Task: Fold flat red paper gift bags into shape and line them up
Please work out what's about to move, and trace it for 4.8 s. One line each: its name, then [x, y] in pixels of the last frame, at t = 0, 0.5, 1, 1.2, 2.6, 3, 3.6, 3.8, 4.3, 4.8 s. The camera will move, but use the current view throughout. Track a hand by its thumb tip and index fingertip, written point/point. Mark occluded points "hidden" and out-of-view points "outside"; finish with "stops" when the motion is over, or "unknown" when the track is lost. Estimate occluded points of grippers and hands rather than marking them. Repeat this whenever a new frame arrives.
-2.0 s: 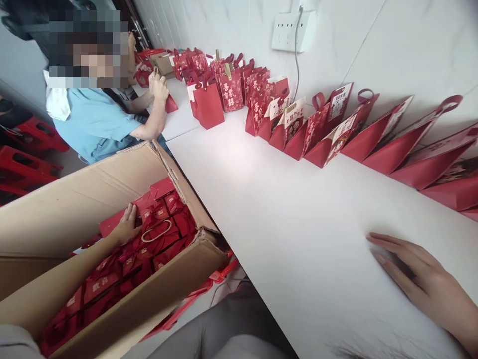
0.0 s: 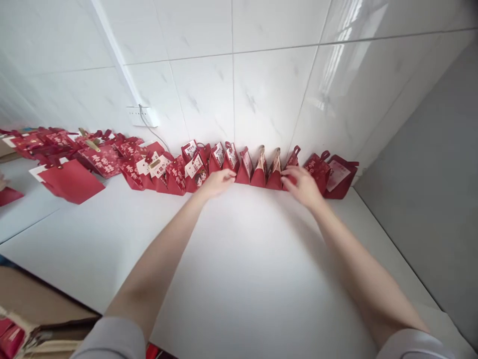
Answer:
red gift bag with pink picture card: [340, 177] [340, 178] [301, 201] [278, 214] [250, 199] stops
left hand: [236, 182]/[238, 180] [221, 197]/[224, 193] [236, 202]/[240, 193] [252, 217]/[248, 191] [236, 194]/[243, 188] unknown
right hand: [285, 178]/[282, 175] [344, 172]/[341, 175] unknown

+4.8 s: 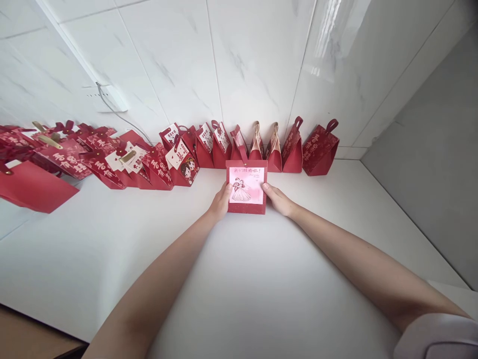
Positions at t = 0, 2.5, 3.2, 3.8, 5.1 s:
left hand: [229, 185]/[238, 180] [223, 180]/[219, 170] [223, 179]/[236, 175] [223, 178]/[235, 176] unknown
right hand: [263, 184]/[249, 183] [253, 214]/[251, 174] [254, 210]/[250, 179] [253, 209]/[250, 177] [253, 205]/[256, 172]

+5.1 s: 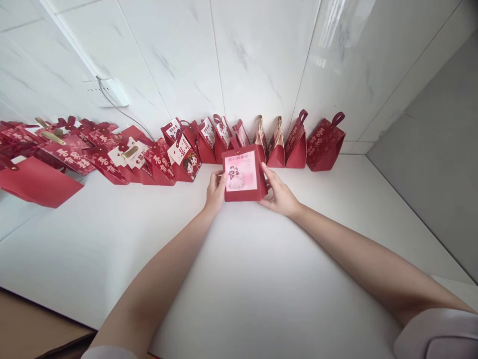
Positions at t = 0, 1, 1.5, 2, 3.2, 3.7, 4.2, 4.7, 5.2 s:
right hand: [255, 201]/[259, 167] [257, 197]/[250, 173] [255, 201]/[251, 173] [257, 200]/[255, 169] [257, 199]/[250, 175] [257, 199]/[249, 175] [257, 199]/[249, 175] [257, 197]/[254, 170] [255, 193]/[257, 168]

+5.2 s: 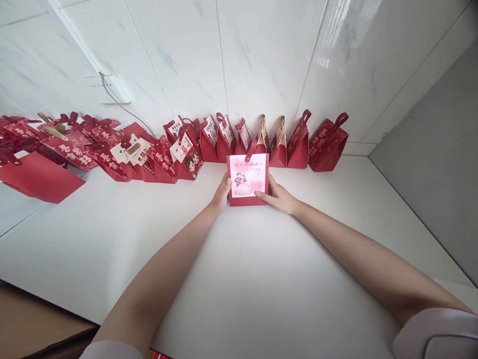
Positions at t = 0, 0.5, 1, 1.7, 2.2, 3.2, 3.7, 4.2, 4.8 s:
red gift bag with pink picture card: [248, 179] [247, 180] [247, 180] [244, 184] [240, 187] [245, 184] [248, 184] [248, 172] [247, 174]
left hand: [229, 175]/[239, 170] [232, 175]/[239, 170] [233, 176]/[239, 171] [231, 174]/[233, 169] [228, 173]/[234, 171] [241, 184]/[229, 165] [240, 185]/[230, 164] [236, 181]/[230, 161] [242, 184]/[243, 166]
right hand: [257, 192]/[259, 167] [259, 189]/[255, 173] [257, 190]/[254, 176] [262, 197]/[265, 163] [258, 202]/[254, 171] [260, 189]/[257, 170] [259, 195]/[257, 172] [259, 195]/[260, 168] [258, 196]/[254, 182]

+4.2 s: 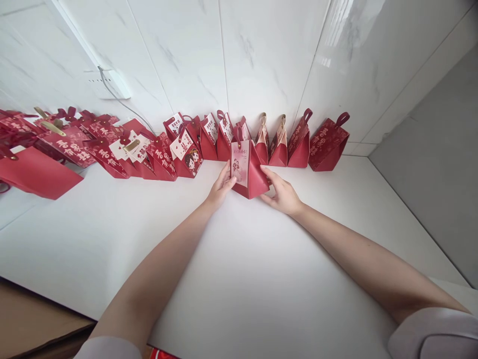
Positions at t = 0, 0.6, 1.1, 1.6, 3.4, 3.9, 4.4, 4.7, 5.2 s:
red gift bag with pink picture card: [248, 171] [247, 172] [247, 172] [248, 173] [245, 173] [246, 173] [248, 177] [249, 178] [247, 182]
left hand: [236, 179]/[230, 160] [242, 183]/[244, 164] [240, 182]/[244, 167] [242, 184]/[244, 166] [239, 181]/[245, 168] [238, 182]/[246, 169] [229, 178]/[235, 165] [244, 188]/[241, 169] [242, 185]/[240, 174]
right hand: [259, 194]/[261, 167] [258, 195]/[254, 181] [258, 195]/[254, 183] [259, 196]/[258, 188] [260, 196]/[254, 176] [259, 197]/[253, 184] [261, 184]/[262, 172] [262, 181]/[273, 184] [261, 184]/[269, 194]

